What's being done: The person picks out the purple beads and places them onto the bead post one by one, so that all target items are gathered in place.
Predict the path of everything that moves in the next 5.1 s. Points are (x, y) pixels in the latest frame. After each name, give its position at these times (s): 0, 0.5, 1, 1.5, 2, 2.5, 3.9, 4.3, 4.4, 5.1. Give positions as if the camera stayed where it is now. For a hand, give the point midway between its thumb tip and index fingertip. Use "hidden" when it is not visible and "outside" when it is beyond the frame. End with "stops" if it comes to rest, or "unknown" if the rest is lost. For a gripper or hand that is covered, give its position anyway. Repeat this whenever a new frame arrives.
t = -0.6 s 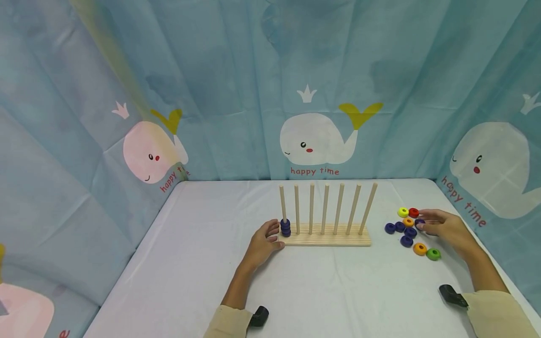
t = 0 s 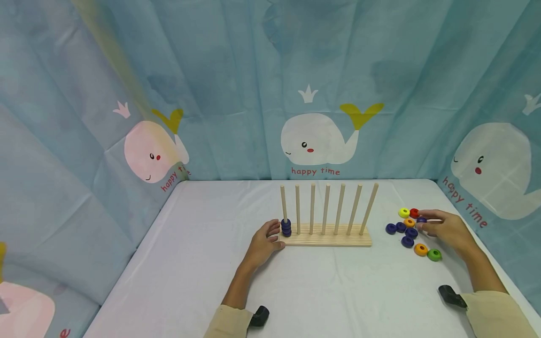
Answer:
purple bead: (422, 222) (417, 213) (413, 201) (407, 192) (395, 183) (373, 177) (305, 179) (297, 181) (295, 181) (285, 183)
right hand: (419, 220) (413, 211) (408, 199) (406, 193) (393, 185) (370, 178) (300, 181) (291, 181) (289, 181) (278, 184)

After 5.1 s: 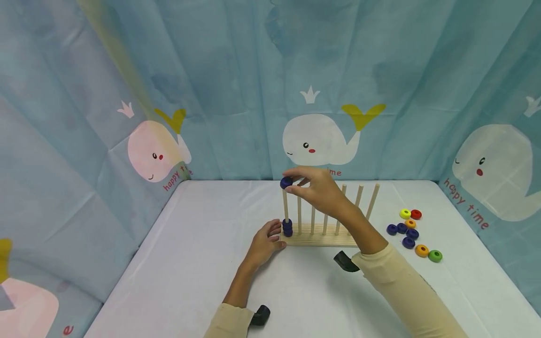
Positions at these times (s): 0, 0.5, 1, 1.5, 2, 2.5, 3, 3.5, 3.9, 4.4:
purple bead: (287, 183) (287, 219) stops
right hand: (279, 184) (279, 184) (293, 183) (321, 180) (353, 183) (377, 189) (388, 198) (403, 208) (411, 217) (413, 226)

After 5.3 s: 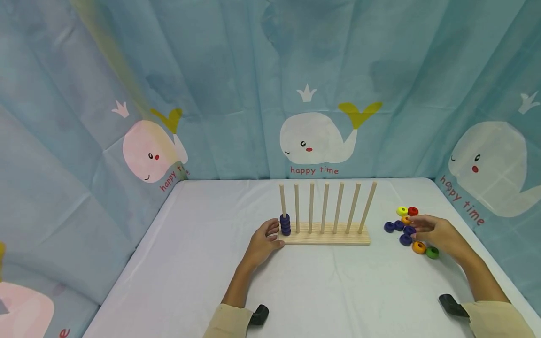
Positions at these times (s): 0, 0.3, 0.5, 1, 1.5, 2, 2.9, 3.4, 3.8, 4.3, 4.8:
purple bead: (409, 231) (410, 230) (410, 230) (414, 220) (412, 203) (410, 191) (375, 178) (342, 174) (322, 175) (303, 176) (291, 178)
right hand: (409, 231) (409, 232) (408, 232) (413, 223) (409, 204) (408, 192) (373, 180) (339, 176) (317, 176) (297, 178) (284, 180)

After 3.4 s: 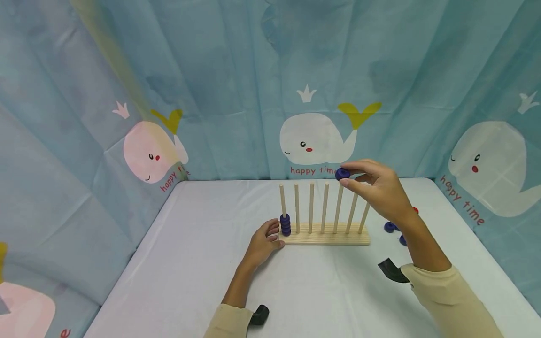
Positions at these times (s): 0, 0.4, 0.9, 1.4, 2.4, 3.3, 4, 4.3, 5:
purple bead: (342, 175) (322, 175) (303, 177) (291, 178) (284, 214) stops
right hand: (339, 176) (317, 176) (297, 178) (285, 180) (280, 184) (342, 178) (387, 190) (393, 199) (399, 220)

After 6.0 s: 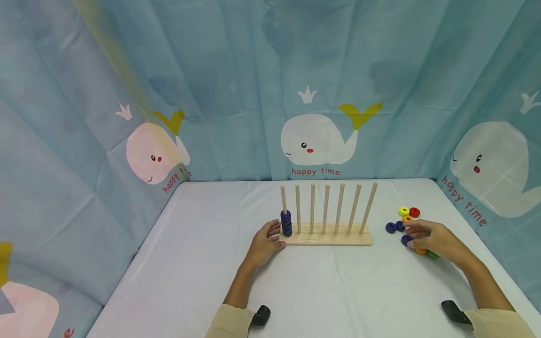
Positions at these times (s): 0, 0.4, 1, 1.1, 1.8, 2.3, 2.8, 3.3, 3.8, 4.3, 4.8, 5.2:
purple bead: (407, 240) (407, 240) (410, 225) (410, 221) (408, 198) (395, 186) (369, 176) (337, 174) (313, 174) (297, 176) (287, 182) (283, 183)
right hand: (403, 237) (403, 240) (406, 226) (406, 222) (407, 198) (392, 188) (366, 178) (334, 176) (309, 176) (291, 178) (281, 182) (277, 184)

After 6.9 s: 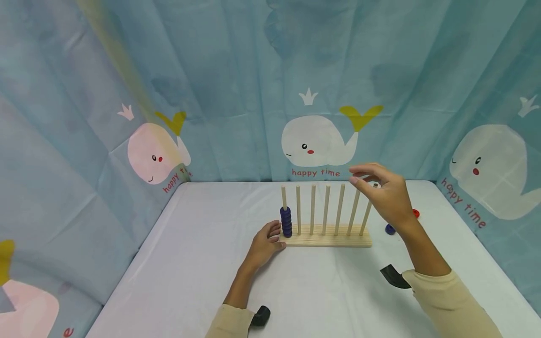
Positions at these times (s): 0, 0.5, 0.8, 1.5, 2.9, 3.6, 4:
purple bead: (401, 227) (401, 227) (401, 227) (401, 227) (399, 228) (402, 223) (403, 207)
right hand: (348, 177) (376, 179) (386, 186) (395, 202) (396, 228) (398, 223) (399, 207)

